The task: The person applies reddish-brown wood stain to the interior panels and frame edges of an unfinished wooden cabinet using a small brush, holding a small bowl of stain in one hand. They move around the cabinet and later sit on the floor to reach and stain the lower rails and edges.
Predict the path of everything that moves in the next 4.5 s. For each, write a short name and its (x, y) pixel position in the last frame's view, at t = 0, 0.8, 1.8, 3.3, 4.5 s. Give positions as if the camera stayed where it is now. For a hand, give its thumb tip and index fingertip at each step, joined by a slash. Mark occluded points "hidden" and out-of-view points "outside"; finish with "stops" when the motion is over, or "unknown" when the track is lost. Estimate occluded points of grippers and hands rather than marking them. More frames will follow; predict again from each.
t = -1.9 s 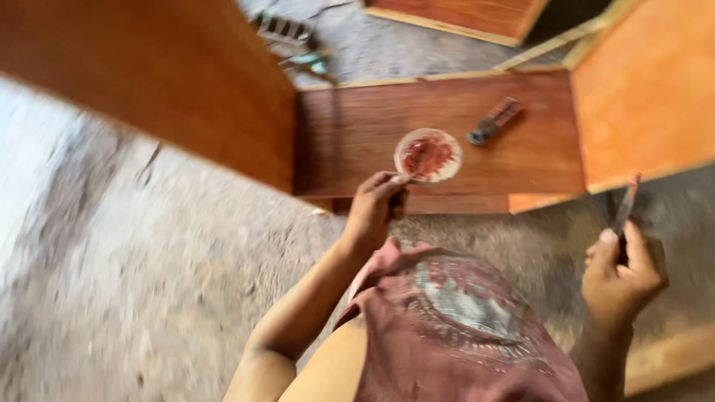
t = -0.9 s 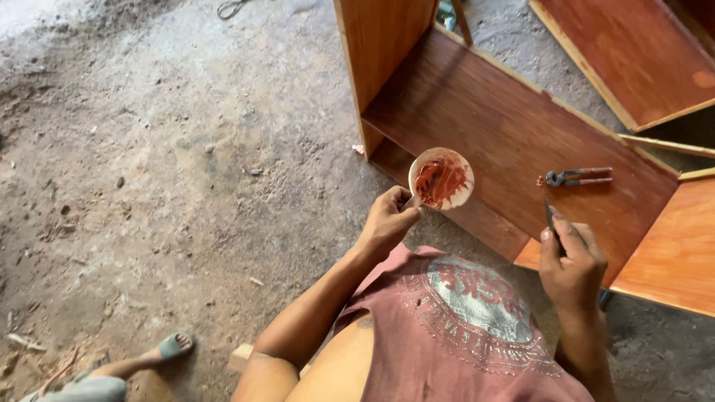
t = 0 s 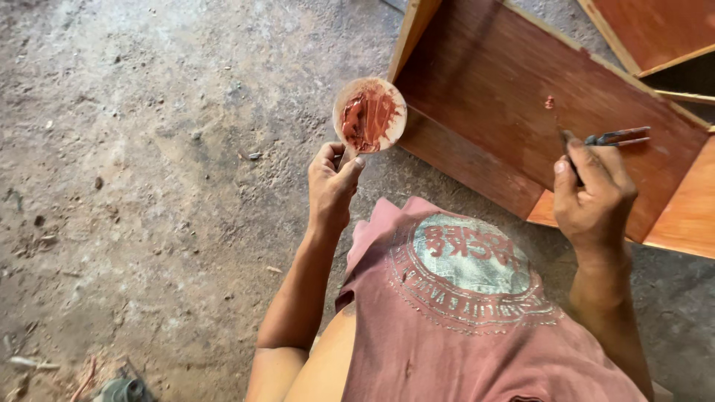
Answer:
small white handled bowl of red stain: (370, 115) (471, 47) outside outside outside
small flat metal-bladed applicator: (565, 143) outside hidden outside outside
left hand: (359, 160)/(354, 155) (425, 104)/(426, 92) outside (352, 20)/(349, 2) outside
right hand: (566, 163)/(570, 145) outside unknown

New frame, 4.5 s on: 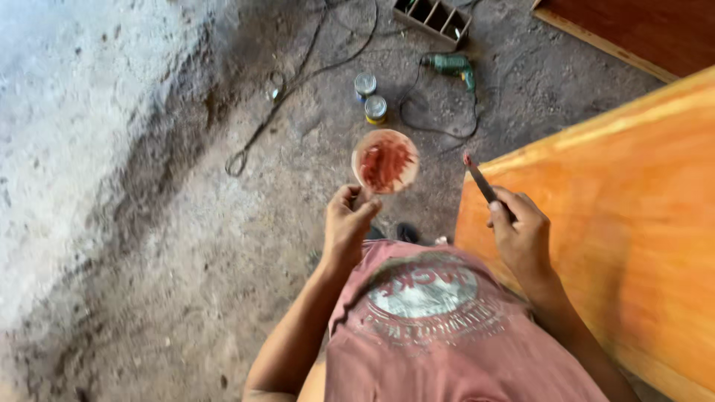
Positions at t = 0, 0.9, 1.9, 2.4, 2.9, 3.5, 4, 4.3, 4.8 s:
small white handled bowl of red stain: (385, 161) (481, 36) outside outside outside hidden hidden hidden hidden
small flat metal-bladed applicator: (486, 188) (509, 99) outside outside outside hidden hidden hidden hidden
left hand: (376, 202)/(371, 195) (445, 40)/(446, 45) outside outside outside unknown
right hand: (493, 205)/(490, 190) (508, 113)/(517, 104) (710, 107)/outside outside outside unknown

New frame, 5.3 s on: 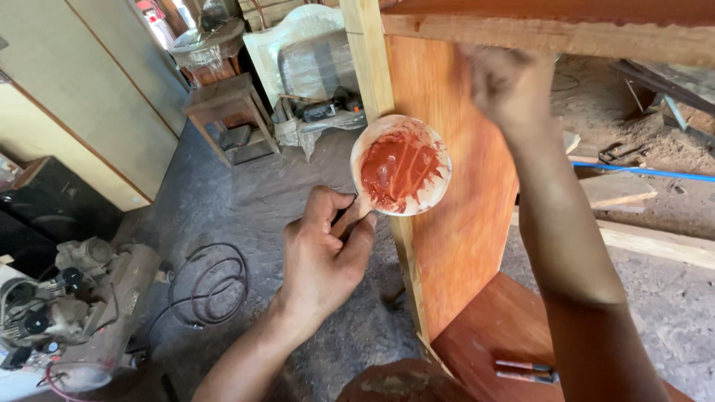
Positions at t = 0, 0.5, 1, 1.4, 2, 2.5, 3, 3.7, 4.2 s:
small white handled bowl of red stain: (401, 165) (398, 165) (360, 160) (364, 158) (371, 159) (379, 157) (376, 173) (382, 169) (393, 167)
small flat metal-bladed applicator: (468, 49) (471, 49) (414, 86) (451, 71) (487, 60) (468, 68) (452, 75) (448, 78) hidden
left hand: (365, 215)/(348, 209) (361, 216)/(343, 209) (327, 221)/(310, 209) (330, 216)/(315, 205) (336, 214)/(319, 204) (344, 211)/(328, 202) (341, 224)/(322, 219) (344, 220)/(325, 211) (354, 216)/(338, 206)
right hand: (477, 51)/(462, 43) (481, 63)/(473, 39) (412, 100)/(430, 66) (451, 76)/(458, 44) (494, 75)/(475, 51) (502, 66)/(483, 49) (454, 94)/(459, 64) (444, 95)/(445, 66) (508, 55)/(502, 42)

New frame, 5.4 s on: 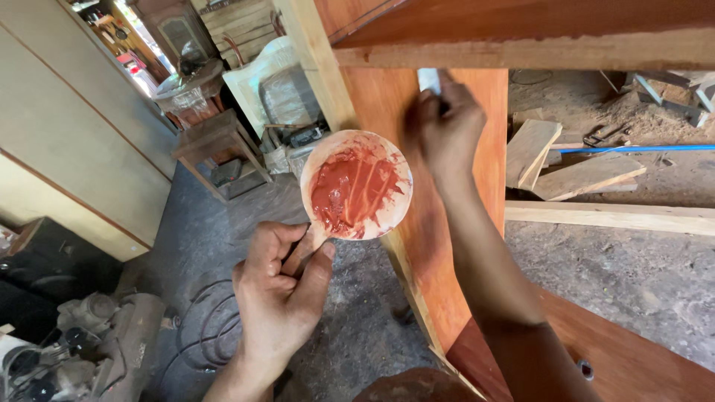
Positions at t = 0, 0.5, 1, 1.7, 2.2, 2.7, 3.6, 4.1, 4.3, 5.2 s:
small white handled bowl of red stain: (356, 184) (355, 190) (377, 183) (372, 175) (369, 176) (363, 184) (388, 178) (389, 177) (391, 175) (336, 228)
small flat metal-bladed applicator: (433, 89) (388, 103) hidden hidden (423, 91) (437, 97) (459, 107) hidden hidden (436, 109)
left hand: (325, 247)/(307, 236) (324, 253)/(304, 242) (343, 241)/(324, 231) (340, 232)/(324, 222) (338, 233)/(322, 219) (332, 241)/(317, 229) (354, 236)/(336, 223) (357, 233)/(341, 225) (358, 229)/(345, 219) (311, 277)/(295, 272)
right hand: (414, 96)/(419, 63) (390, 116)/(388, 84) (425, 89)/(422, 88) (487, 27)/(491, 12) (424, 93)/(426, 90) (423, 80)/(421, 71) (448, 78)/(442, 77) (494, 34)/(485, 36) (479, 27)/(472, 29) (455, 136)/(452, 104)

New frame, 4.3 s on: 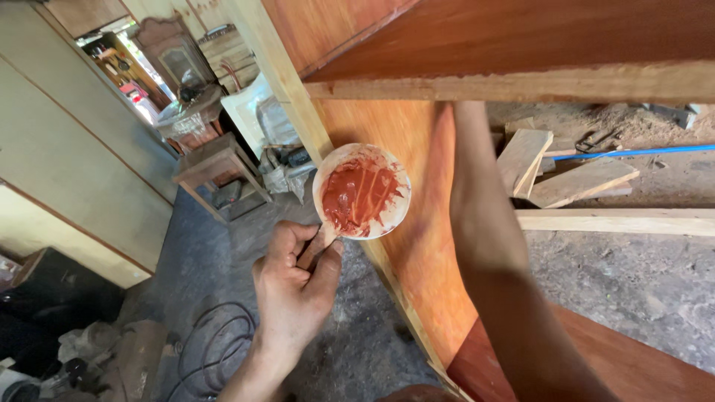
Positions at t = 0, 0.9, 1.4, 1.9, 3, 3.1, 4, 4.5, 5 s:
small white handled bowl of red stain: (362, 191) (316, 243) (361, 344) (436, 399) outside outside outside outside outside
small flat metal-bladed applicator: hidden (398, 129) (468, 375) outside outside outside hidden hidden outside
left hand: (334, 243)/(320, 234) (294, 292)/(278, 288) (339, 366)/(334, 369) outside outside outside outside outside outside
right hand: (449, 49)/(443, 50) (417, 153)/(409, 124) (478, 392)/(471, 369) outside outside outside outside outside outside

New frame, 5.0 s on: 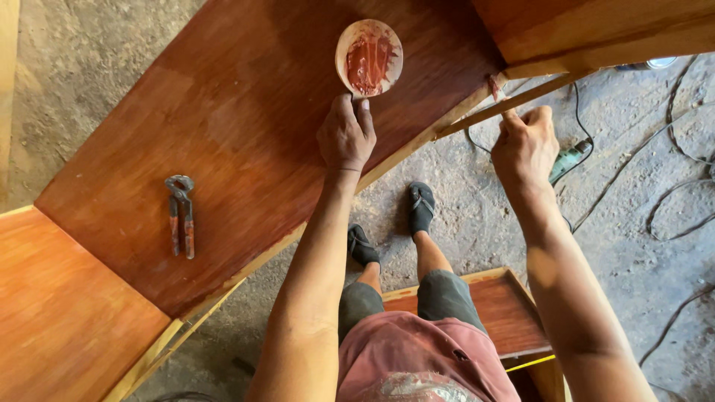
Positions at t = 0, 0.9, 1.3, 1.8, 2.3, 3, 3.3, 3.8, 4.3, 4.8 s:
small white handled bowl of red stain: (369, 58) (368, 56) (369, 56) (368, 51) (369, 198) (407, 322) (373, 303) (295, 249) (273, 241) (282, 239)
small flat metal-bladed applicator: (500, 103) (516, 95) (504, 98) (497, 96) (478, 216) (409, 280) (377, 270) (336, 244) (296, 220) (301, 234)
left hand: (366, 97)/(356, 95) (365, 96)/(355, 93) (364, 97)/(354, 94) (365, 92)/(354, 91) (369, 234)/(360, 226) (427, 343)/(423, 350) (398, 320)/(388, 323) (319, 267)/(316, 274) (295, 256)/(288, 264) (304, 253)/(298, 261)
right hand: (510, 121)/(506, 111) (511, 113)/(499, 111) (510, 113)/(504, 94) (509, 119)/(503, 110) (485, 225)/(483, 218) (426, 287)/(418, 280) (391, 275)/(380, 269) (352, 243)/(344, 244) (310, 214)/(299, 220) (311, 228)/(303, 235)

